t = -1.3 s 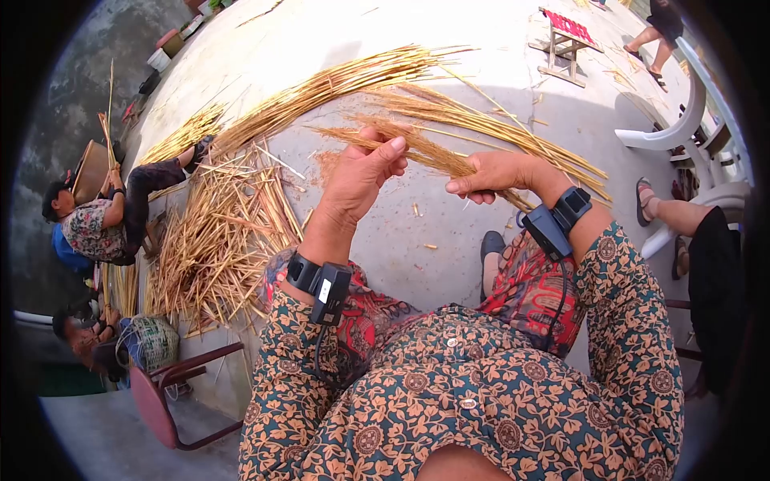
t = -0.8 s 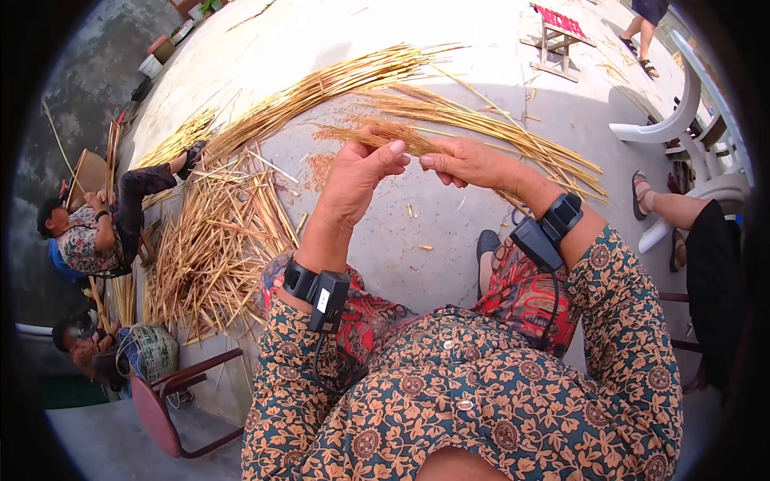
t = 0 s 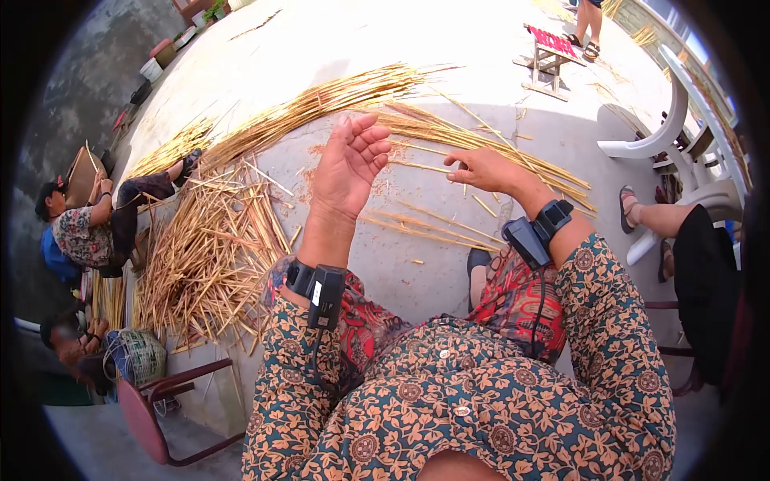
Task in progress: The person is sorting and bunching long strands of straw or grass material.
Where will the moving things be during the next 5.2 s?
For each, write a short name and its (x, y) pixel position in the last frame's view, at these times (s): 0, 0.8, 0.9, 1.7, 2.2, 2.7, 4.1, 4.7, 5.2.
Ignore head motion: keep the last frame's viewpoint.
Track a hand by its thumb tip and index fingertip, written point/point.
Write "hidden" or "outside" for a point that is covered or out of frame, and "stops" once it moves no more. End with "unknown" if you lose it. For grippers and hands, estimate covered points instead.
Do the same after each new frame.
small bunch of seed-headed straw stalks: (427, 225) (427, 225) (427, 225) (427, 225) (427, 225) (427, 225) (511, 188) (478, 169) (478, 169)
bundle of long straw stalks: (475, 139) (475, 139) (475, 139) (475, 139) (475, 139) (475, 139) (475, 139) (475, 139) (520, 64)
left hand: (343, 122)/(373, 120) (300, 164)/(310, 154) (292, 212)/(298, 198) (313, 258)/(318, 247) (304, 254)/(311, 244) (314, 273)/(319, 257) (292, 239)/(299, 224) (304, 207)/(293, 200) (288, 187)/(286, 184)
right hand: (449, 178)/(451, 168) (477, 177)/(477, 175) (474, 171)/(474, 172) (543, 155)/(527, 150) (558, 173)/(546, 171) (526, 226)/(522, 219) (528, 214)/(522, 213) (510, 184)/(504, 164) (508, 155)/(517, 140)

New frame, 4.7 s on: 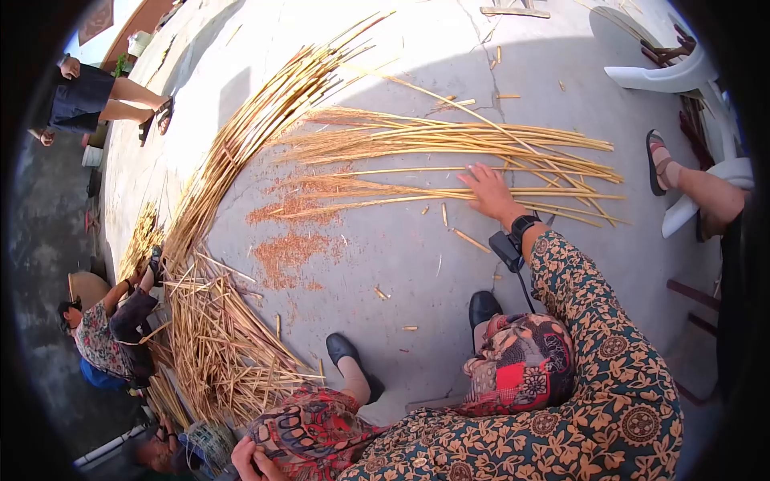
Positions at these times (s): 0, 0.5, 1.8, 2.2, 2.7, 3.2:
bundle of long straw stalks: (457, 137) (442, 139) (431, 197) (428, 198) (425, 203) (434, 270)
left hand: (259, 451)/(249, 441) (240, 432)/(237, 423) (256, 461)/(252, 452) (260, 465)/(257, 458) (268, 475)/(264, 469) outside/(273, 479)
right hand: (472, 199)/(460, 175) (465, 151)/(472, 121) (476, 209)/(464, 195) (479, 214)/(466, 196) (479, 219)/(468, 205) (487, 279)/(472, 263)

